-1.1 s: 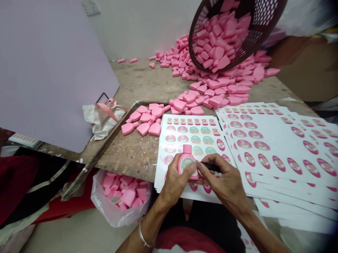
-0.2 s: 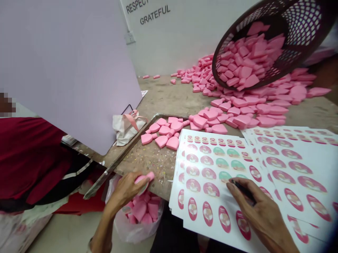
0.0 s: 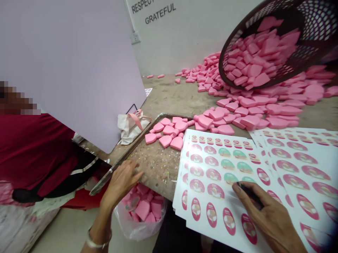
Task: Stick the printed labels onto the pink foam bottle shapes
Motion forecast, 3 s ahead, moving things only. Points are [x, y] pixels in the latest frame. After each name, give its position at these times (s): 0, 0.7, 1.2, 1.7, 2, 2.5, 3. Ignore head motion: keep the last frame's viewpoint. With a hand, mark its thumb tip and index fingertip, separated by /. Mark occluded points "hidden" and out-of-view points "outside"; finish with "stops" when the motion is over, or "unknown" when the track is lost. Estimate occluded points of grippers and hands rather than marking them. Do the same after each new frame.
pink foam bottle: [147, 185] [142, 199] [139, 211] stops
pink foam bottle: [165, 141] [170, 152] [215, 178] [217, 178] [215, 174] stops
black tweezers: [250, 194] [276, 188] [251, 181] [247, 180] [245, 181] [251, 180] [257, 183]
left hand: [143, 169]/[140, 169] [176, 147]/[171, 156] [230, 176]/[219, 173] [224, 173]/[215, 172] [229, 171]/[218, 168] [222, 168]/[220, 171] [220, 167]/[217, 168]
right hand: [233, 188]/[235, 186] [264, 179]/[263, 178] [248, 178]/[247, 181] [241, 178]/[248, 181] [242, 179]/[248, 183] [242, 177]/[247, 178] [244, 177]/[252, 180]

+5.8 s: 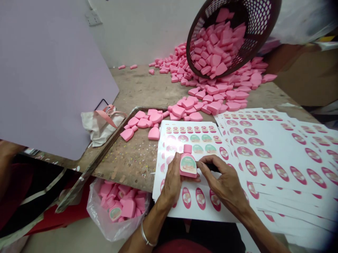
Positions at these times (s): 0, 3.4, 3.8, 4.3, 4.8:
right hand: [200, 163]/[201, 165] [195, 163]/[200, 173] [199, 164]/[203, 168] [196, 168]/[201, 170] [195, 167]/[201, 170]

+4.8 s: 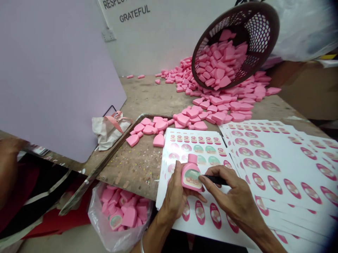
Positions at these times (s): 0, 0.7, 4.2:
left hand: [178, 160]/[197, 167] [180, 162]/[200, 172] [94, 182]/[94, 179]

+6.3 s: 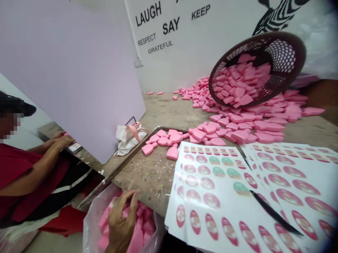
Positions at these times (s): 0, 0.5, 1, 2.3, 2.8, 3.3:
pink foam bottle: [148, 149] [148, 149] [148, 149] [148, 149] [150, 148] [172, 173]
black tweezers: [275, 213] [275, 213] [275, 213] hidden hidden [307, 217]
green oval label: [242, 189] [252, 186] [261, 184] [230, 187] stops
green oval label: [233, 174] [243, 171] [251, 170] [226, 172] stops
stack of label sheets with green and pink stickers: [219, 193] [226, 196] [235, 200] [210, 181] [210, 189] [210, 189]
left hand: [135, 197]/[137, 194] [170, 178]/[167, 175] [190, 192]/[179, 177] [179, 187]/[176, 173] [153, 153]/[151, 146] [179, 171]/[178, 170]

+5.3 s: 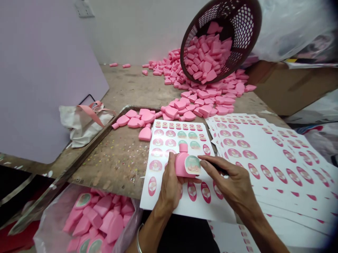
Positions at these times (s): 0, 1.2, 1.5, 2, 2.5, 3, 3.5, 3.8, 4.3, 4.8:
pink foam bottle: [185, 163] [184, 164] [182, 167] [139, 170] [119, 159] stops
pink foam bottle: [145, 134] [145, 134] [145, 134] [145, 134] [142, 134] [148, 169] [187, 147] [191, 144] stops
black tweezers: [218, 168] [204, 166] [217, 157] [183, 144] [146, 131] [182, 154] [211, 143] [207, 144] [211, 143] [207, 143]
green oval label: [193, 165] [187, 167] [184, 167] [140, 172] [120, 160] [117, 158] stops
left hand: [171, 151]/[187, 152] [185, 160]/[187, 157] [193, 174]/[192, 163] [139, 167]/[143, 166] [109, 155]/[111, 153] [151, 162]/[155, 163] [198, 142]/[192, 144] [201, 138]/[195, 141] [197, 138]/[194, 140] [196, 138]/[193, 141]
right hand: [202, 163]/[199, 157] [194, 165]/[194, 159] [199, 162]/[203, 144] [170, 147]/[173, 141] [139, 137]/[149, 132] [177, 157]/[176, 151] [207, 141]/[206, 142] [205, 142]/[204, 144] [205, 141]/[204, 144] [200, 143]/[203, 143]

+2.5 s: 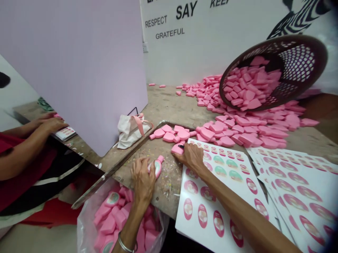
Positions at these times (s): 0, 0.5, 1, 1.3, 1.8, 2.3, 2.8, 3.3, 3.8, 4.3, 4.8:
pink foam bottle: [178, 149] [193, 188] [237, 177] [238, 174] [236, 174] [234, 172] [232, 169] [241, 179] [246, 187] outside outside
black tweezers: [182, 147] [232, 183] [263, 179] [256, 178] [262, 180] [256, 178] [293, 188] [285, 198] [294, 207] outside outside
green oval label: [236, 176] [236, 176] [236, 176] [237, 175] [241, 174] [239, 174] [258, 172] [237, 179] [239, 184] [266, 233] outside
left hand: [153, 162]/[153, 160] [199, 181]/[196, 183] [252, 174]/[241, 175] [253, 170]/[242, 171] [248, 169]/[241, 170] [245, 169]/[239, 170] [239, 161]/[236, 166] [229, 161]/[249, 175] [233, 165]/[255, 181] outside unknown
right hand: [176, 151]/[184, 149] [227, 184]/[222, 177] [257, 175]/[255, 176] [253, 175]/[251, 177] [253, 174]/[252, 178] [246, 175]/[250, 176] [272, 175]/[273, 181] [262, 184]/[251, 178] [267, 192]/[256, 184] [326, 251]/outside outside

